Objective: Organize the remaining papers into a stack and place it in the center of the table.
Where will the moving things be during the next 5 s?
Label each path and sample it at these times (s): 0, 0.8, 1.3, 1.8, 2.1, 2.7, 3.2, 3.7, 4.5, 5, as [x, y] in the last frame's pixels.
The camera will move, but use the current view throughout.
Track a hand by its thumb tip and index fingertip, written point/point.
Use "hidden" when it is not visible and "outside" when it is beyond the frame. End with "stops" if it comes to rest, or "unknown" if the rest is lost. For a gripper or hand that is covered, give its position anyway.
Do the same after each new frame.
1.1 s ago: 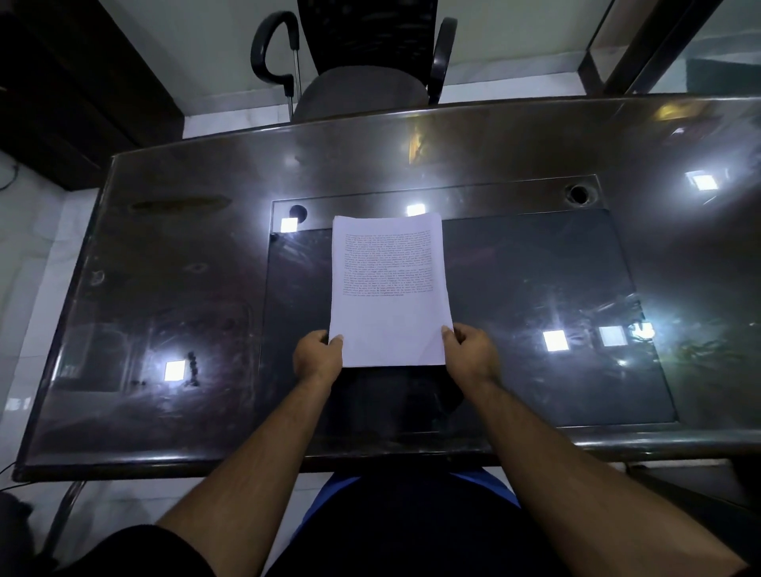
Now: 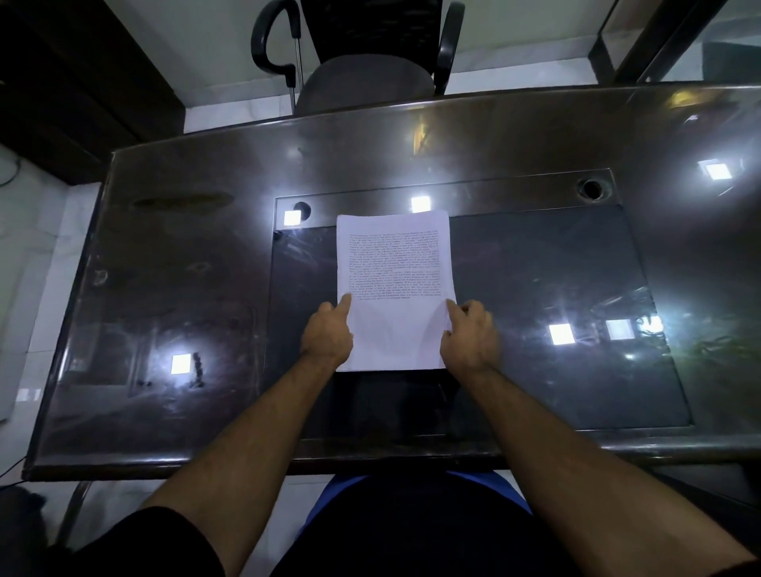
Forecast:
left hand: [346, 330]/[345, 293] [353, 333]/[349, 282] [353, 333]/[349, 282] [366, 347]/[348, 296] [369, 344]/[347, 295] [390, 353]/[352, 291] [440, 370]/[426, 327] [452, 367]/[434, 318] [454, 362]/[444, 325] [421, 299]/[406, 280]
right hand: [453, 331]/[452, 304] [396, 286]/[427, 254] [348, 257]/[369, 225] [347, 265]/[366, 232] [380, 266]/[407, 238] [443, 292]/[466, 273] [455, 304]/[454, 296] [457, 307]/[458, 300] [460, 316]/[459, 317] [462, 290]/[455, 295]

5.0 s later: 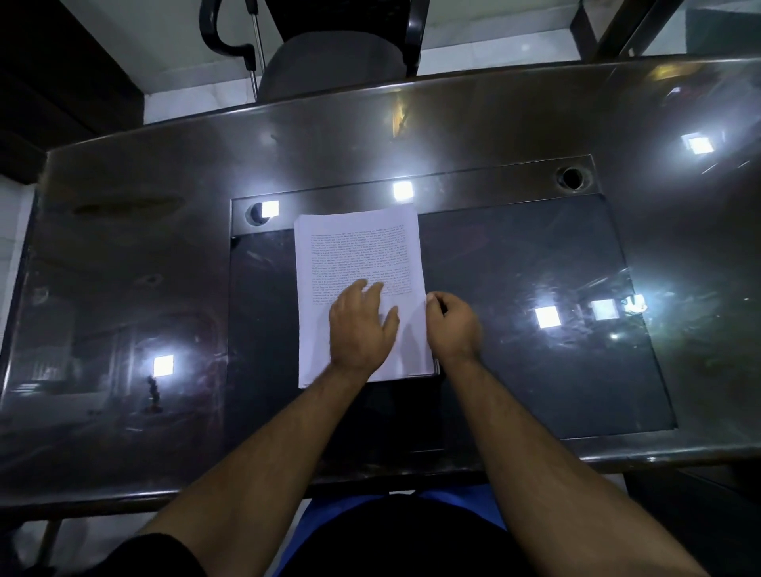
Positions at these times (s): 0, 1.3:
left hand: [391, 308]/[376, 287] [345, 386]/[306, 333]
right hand: [435, 297]/[429, 301] [417, 359]/[427, 349]

